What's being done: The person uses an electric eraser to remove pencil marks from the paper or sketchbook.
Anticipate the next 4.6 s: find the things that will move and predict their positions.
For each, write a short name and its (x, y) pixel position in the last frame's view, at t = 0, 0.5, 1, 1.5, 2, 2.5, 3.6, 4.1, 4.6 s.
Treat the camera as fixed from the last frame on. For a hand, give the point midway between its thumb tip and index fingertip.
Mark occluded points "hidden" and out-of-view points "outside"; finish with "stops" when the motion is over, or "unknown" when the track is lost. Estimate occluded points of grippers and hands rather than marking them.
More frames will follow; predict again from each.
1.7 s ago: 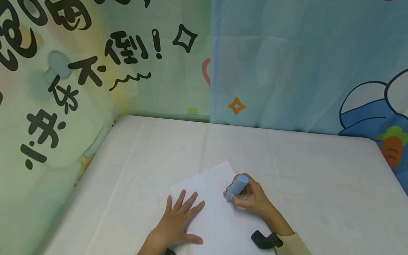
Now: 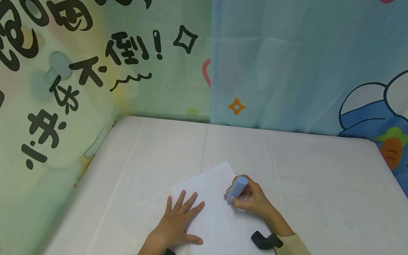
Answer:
light blue electric eraser: (237, 189) (238, 188) (238, 188) (237, 188) (241, 182) (243, 175) stops
right hand: (243, 188) (243, 187) (243, 187) (243, 187) (246, 181) (248, 175) stops

